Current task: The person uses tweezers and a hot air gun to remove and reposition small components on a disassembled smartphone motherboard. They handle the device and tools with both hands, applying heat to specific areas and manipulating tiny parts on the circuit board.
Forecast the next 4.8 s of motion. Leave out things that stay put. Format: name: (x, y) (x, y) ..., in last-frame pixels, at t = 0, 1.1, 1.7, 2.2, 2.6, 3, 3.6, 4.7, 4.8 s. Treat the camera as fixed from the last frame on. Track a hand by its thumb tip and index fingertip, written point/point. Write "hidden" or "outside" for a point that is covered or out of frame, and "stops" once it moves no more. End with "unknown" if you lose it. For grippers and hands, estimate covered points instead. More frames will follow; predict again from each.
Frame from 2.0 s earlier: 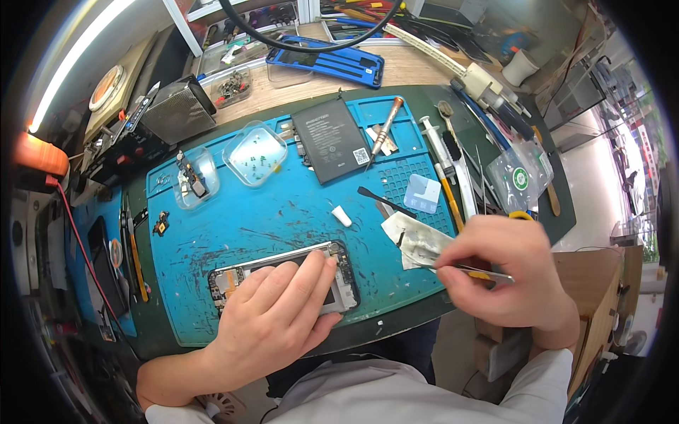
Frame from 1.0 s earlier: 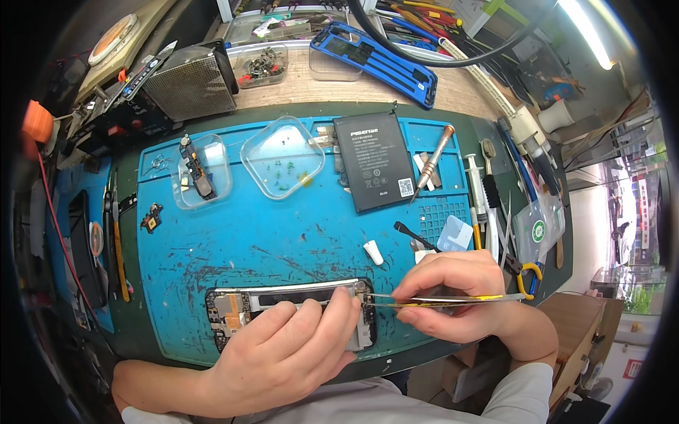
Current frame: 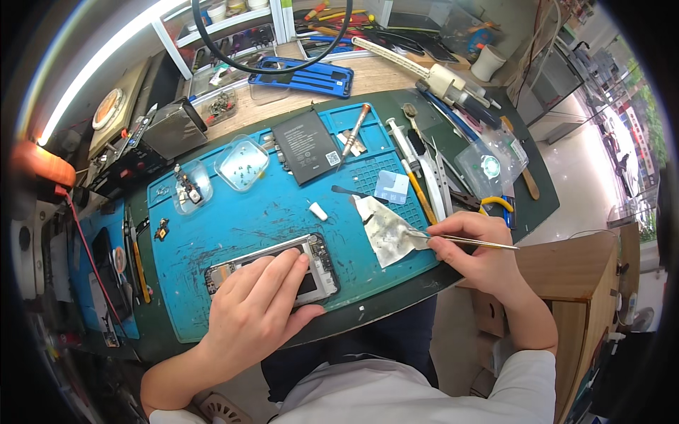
metal tweezers with yellow mark: (465, 241) (469, 284) (384, 256) (382, 255) (387, 261) stops
stained white wiping cloth: (389, 233) (262, 225) (225, 165) stops
left hand: (310, 308)/(301, 262) (243, 253)/(240, 240) (325, 326)/(298, 262) (344, 318)/(310, 266) (341, 314)/(314, 266) (331, 308)/(312, 265) (301, 294)/(307, 264) stops
right hand: (432, 244)/(430, 232) (441, 296)/(438, 277) (351, 271)/(340, 244) (359, 275)/(343, 252) stops

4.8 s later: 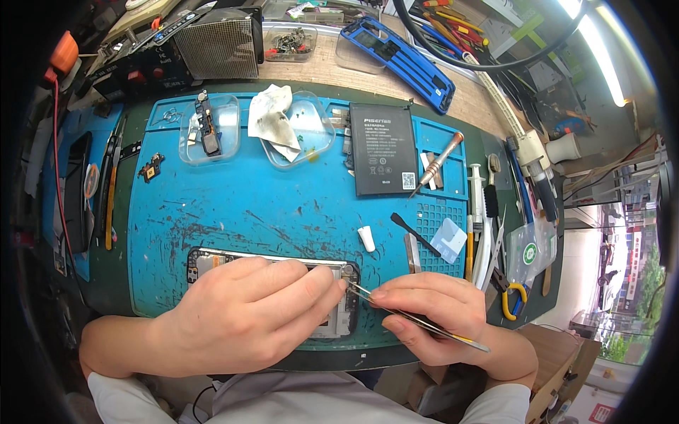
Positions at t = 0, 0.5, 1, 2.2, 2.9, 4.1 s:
metal tweezers with yellow mark: (419, 320) (418, 318) (416, 317) (414, 319) (421, 314) (399, 325)
left hand: (300, 312)/(329, 285) (297, 313)/(329, 288) (298, 314)/(328, 287) (292, 309)/(324, 287) (315, 292)/(332, 267) (287, 282)/(309, 269)
right hand: (381, 319)/(376, 297) (380, 317)/(374, 297) (381, 314)/(374, 295) (381, 314)/(373, 297) (379, 310)/(380, 290) (363, 320)/(366, 301)

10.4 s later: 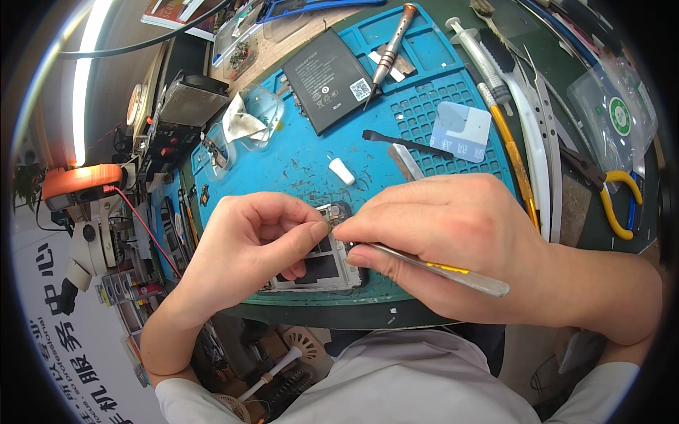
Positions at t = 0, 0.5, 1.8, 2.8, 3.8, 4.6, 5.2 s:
metal tweezers with yellow mark: (417, 262) hidden (428, 250) (436, 237) (439, 241) (433, 244) (432, 246)
left hand: (320, 229)/(320, 235) (320, 227)/(320, 234) (313, 249)/(316, 228) (360, 294)/(341, 234) (360, 291)/(351, 232) stops

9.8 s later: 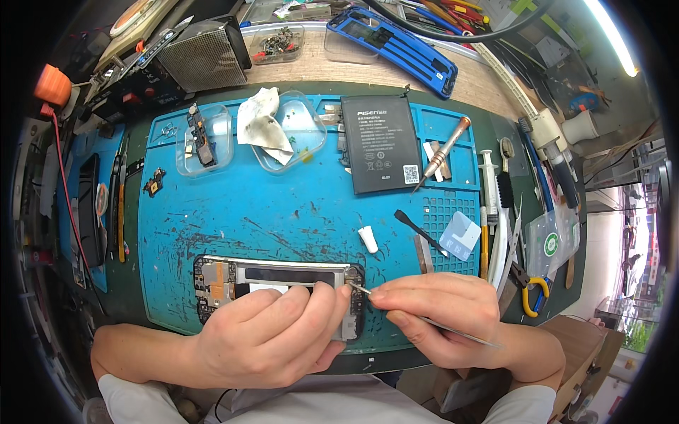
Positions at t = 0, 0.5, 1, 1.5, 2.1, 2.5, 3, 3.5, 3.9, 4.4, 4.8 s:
metal tweezers with yellow mark: (422, 317) (425, 317) (424, 327) (415, 332) (415, 335) (413, 337) (411, 336) (406, 336) (411, 337) (408, 336) (420, 324)
left hand: (334, 337)/(338, 290) (333, 336)/(337, 290) (331, 332)/(332, 287) (334, 331)/(336, 285) (332, 329)/(332, 285) (332, 330)/(332, 286) (333, 332)/(333, 286) (335, 333)/(337, 286) (333, 331)/(334, 287) (335, 332)/(336, 286) (326, 325)/(338, 285)

